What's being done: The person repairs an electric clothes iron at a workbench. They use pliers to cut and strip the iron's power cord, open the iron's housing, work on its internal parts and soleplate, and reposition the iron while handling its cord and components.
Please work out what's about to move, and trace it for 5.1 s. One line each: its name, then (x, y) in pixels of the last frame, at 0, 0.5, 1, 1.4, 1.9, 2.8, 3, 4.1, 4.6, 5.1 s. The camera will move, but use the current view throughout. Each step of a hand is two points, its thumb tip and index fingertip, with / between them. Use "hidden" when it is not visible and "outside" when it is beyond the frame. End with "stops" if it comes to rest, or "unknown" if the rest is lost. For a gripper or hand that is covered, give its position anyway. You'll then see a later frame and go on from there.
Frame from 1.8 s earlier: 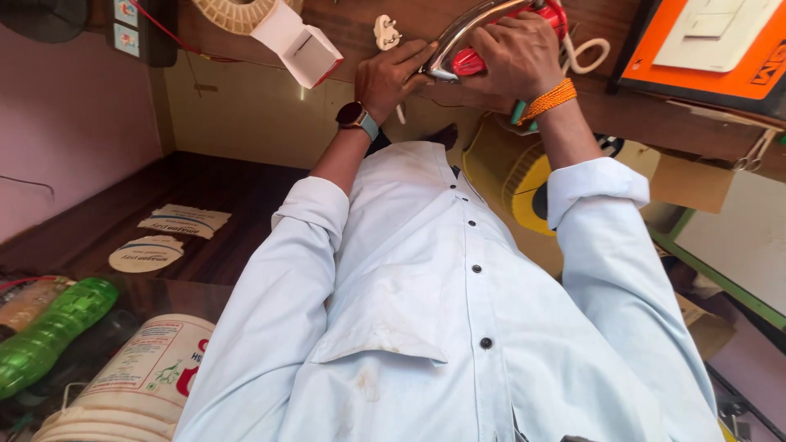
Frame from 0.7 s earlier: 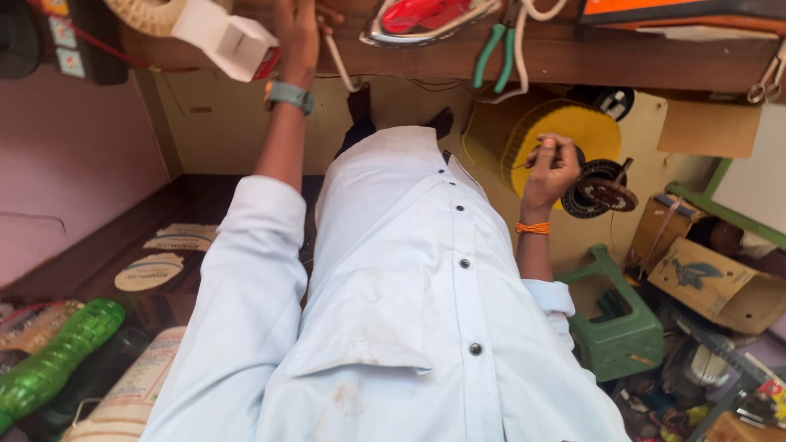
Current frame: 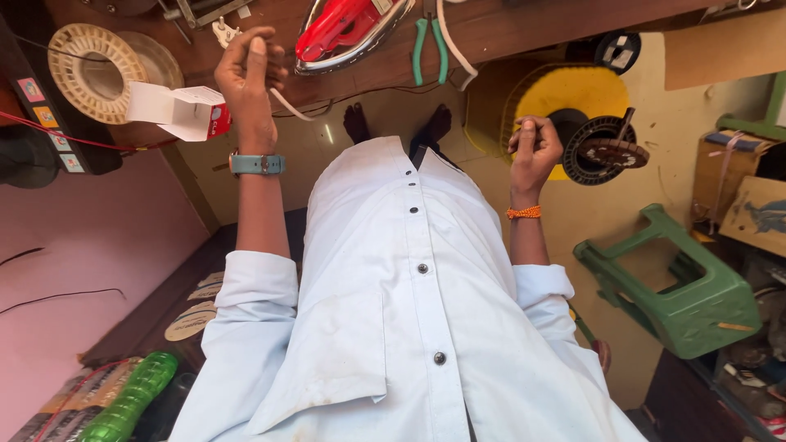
red and chrome clothes iron: (348, 29) (343, 30) (343, 27) (342, 8) stops
left hand: (260, 40)/(270, 31) (328, 44)/(312, 7) (305, 41)/(289, 5) (271, 31)/(261, 11) (243, 68)/(243, 57) (350, 253)/(346, 243) (329, 234)/(326, 226) (313, 136)/(306, 128) (318, 103)/(309, 79) (312, 36)/outside
right hand: (529, 120)/(519, 125) (538, 124)/(527, 129) (537, 117)/(526, 123) (542, 107)/(531, 110) (701, 53)/(678, 58) (493, 33)/(485, 42) (534, 10)/(522, 19) (595, 72)/(578, 76) unknown

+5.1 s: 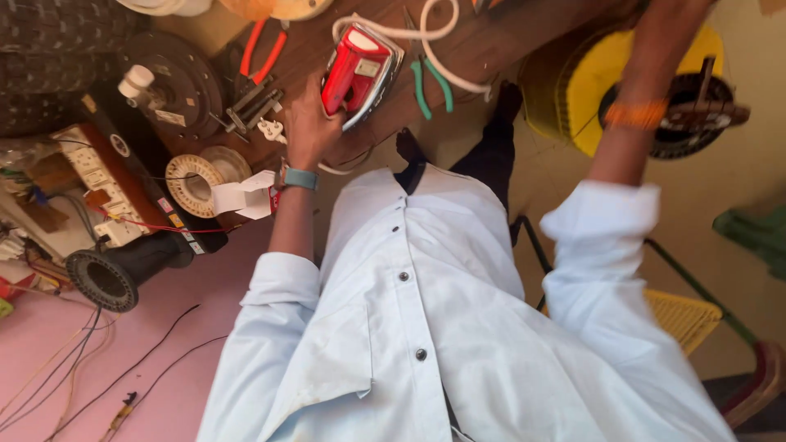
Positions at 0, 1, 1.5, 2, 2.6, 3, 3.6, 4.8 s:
red and chrome clothes iron: (357, 74) (354, 95) (353, 94) (352, 92) (348, 96) (357, 90) stops
green-handled screwdriver: hidden (410, 108) (419, 112) (415, 132) (428, 164) (430, 142) (422, 142) (460, 190)
left hand: (345, 103)/(326, 61) (325, 116)/(327, 75) (325, 118)/(328, 74) (348, 110)/(328, 64) (342, 100)/(323, 55) (337, 118)/(332, 109) (336, 127)/(325, 117) (345, 116)/(329, 105)
right hand: outside (412, 125)/(416, 111) (414, 114)/(414, 103) (413, 127)/(413, 119) (428, 132)/(430, 139) (438, 142)/(437, 152) (423, 150)/(423, 158) (480, 176)/(471, 196)

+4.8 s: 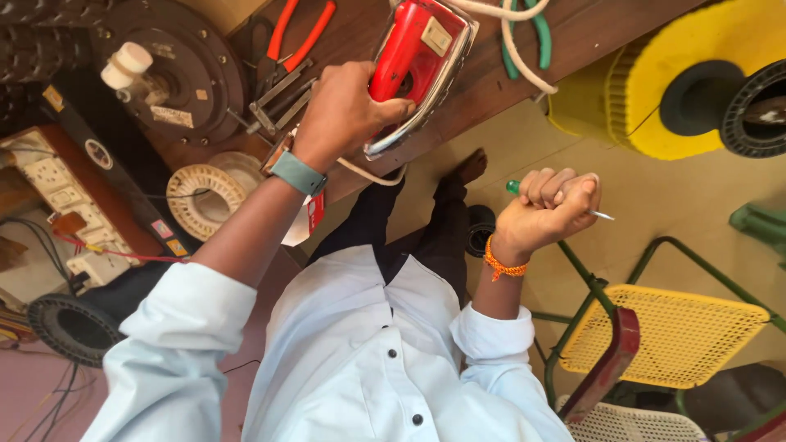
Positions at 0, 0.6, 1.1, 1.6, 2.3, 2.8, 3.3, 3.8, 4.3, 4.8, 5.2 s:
red and chrome clothes iron: (418, 68) (407, 55) (415, 50) (391, 63) (392, 48) (402, 59) (408, 65) (403, 71) (398, 77) (379, 77) (367, 83)
green-handled screwdriver: (553, 199) (448, 179) (423, 145) (417, 149) (416, 69) (422, 87) (479, 148) (427, 90) (421, 95) (407, 87) (407, 94)
left hand: (404, 108)/(379, 95) (396, 81)/(374, 52) (399, 93)/(380, 57) (346, 18)/(346, 15) (376, 30)/outside (372, 44)/outside (374, 51)/(375, 6) (375, 51)/(376, 2) (377, 58)/(371, 5) (360, 63)/(354, 13) (353, 62)/(348, 10)
right hand: (579, 181)/(560, 204) (437, 125)/(429, 112) (419, 67)/(425, 65) (400, 80)/(425, 68) (403, 49)/(414, 55) (397, 70)/(401, 62) (472, 156)/(460, 125) (415, 91)/(420, 79) (412, 91)/(422, 85) (400, 85)/(410, 79) (394, 83)/(406, 78)

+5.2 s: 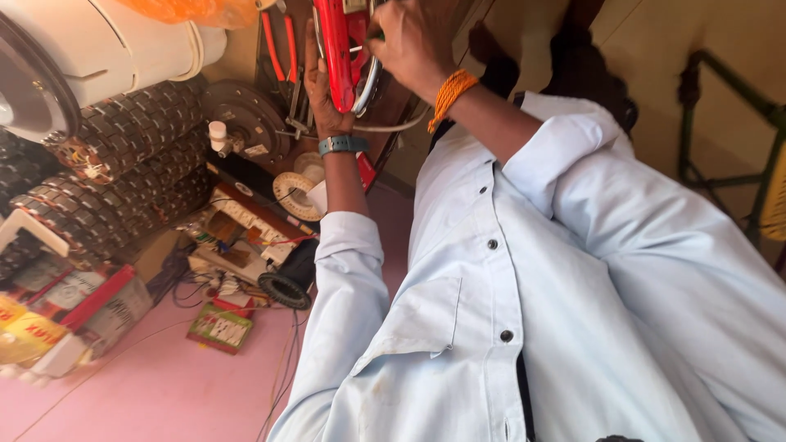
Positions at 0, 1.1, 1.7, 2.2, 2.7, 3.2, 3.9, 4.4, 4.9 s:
red and chrome clothes iron: (346, 52) (331, 46) (337, 58) (338, 58) (336, 60) (339, 59) (349, 61) (334, 55) (329, 50)
green-handled screwdriver: (375, 41) (356, 49) (358, 45) (364, 41) (360, 47) (361, 45) (373, 44) (369, 52) (378, 52)
left hand: (319, 48)/(306, 4) (306, 59)/(297, 23) (301, 53)/(316, 23) (299, 52)/(327, 38) (295, 53)/(321, 35) (295, 55)/(316, 33) (315, 53)/(308, 18) (312, 57)/(295, 25) (312, 65)/(287, 28)
right hand: (359, 40)/(367, 28) (342, 39)/(359, 31) (359, 28)/(365, 34) (356, 44)/(370, 33) (363, 33)/(370, 42) (359, 48)/(372, 40) (365, 42)/(378, 37) (358, 47)/(377, 44) (355, 44)/(366, 43)

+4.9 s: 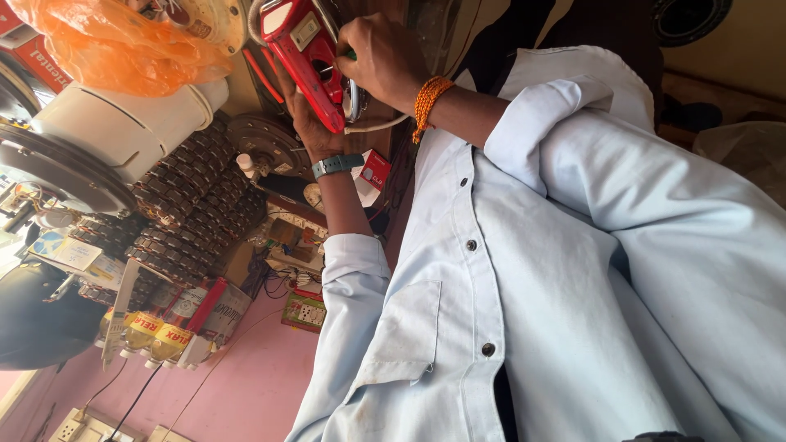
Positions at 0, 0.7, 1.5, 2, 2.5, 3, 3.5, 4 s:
red and chrome clothes iron: (309, 61) (302, 63) (330, 62) outside outside outside outside outside
green-handled screwdriver: (349, 54) (343, 66) (364, 53) outside outside stops
dark metal iron soleplate: hidden hidden hidden hidden hidden hidden (323, 34) outside
left hand: (301, 80)/(273, 48) (313, 68)/(245, 45) (322, 57)/(304, 43) (323, 50)/(309, 48) (342, 85)/(332, 81) (312, 75)/(305, 71) (395, 96)/(394, 88) outside
right hand: (325, 54)/(336, 48) (329, 64)/(341, 61) (348, 59)/(354, 50) outside outside/(307, 28) outside outside outside

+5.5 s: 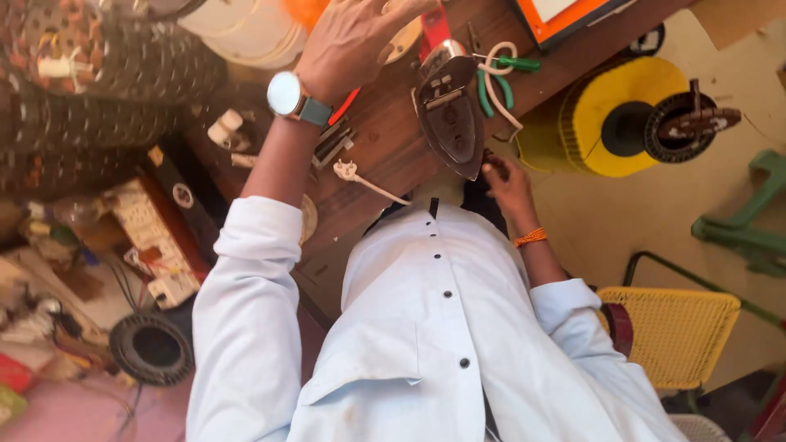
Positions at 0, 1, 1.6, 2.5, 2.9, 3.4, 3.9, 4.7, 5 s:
red and chrome clothes iron: (445, 59) (378, 110) (380, 111) (386, 111) (388, 112) (394, 112) (398, 110) stops
dark metal iron soleplate: (452, 129) (436, 140) (421, 141) (433, 139) (436, 141) (444, 140) stops
left hand: (386, 38)/(422, 7) (350, 107)/(370, 85) (353, 107)/(371, 82) (359, 111)/(376, 83) (363, 112)/(380, 84) (369, 109)/(383, 82) stops
right hand: (480, 158)/(485, 147) (477, 142)/(480, 127) (405, 118)/(409, 112) (415, 135)/(413, 118) (416, 120)/(421, 113) (415, 118)/(423, 109) (421, 119)/(427, 109) stops

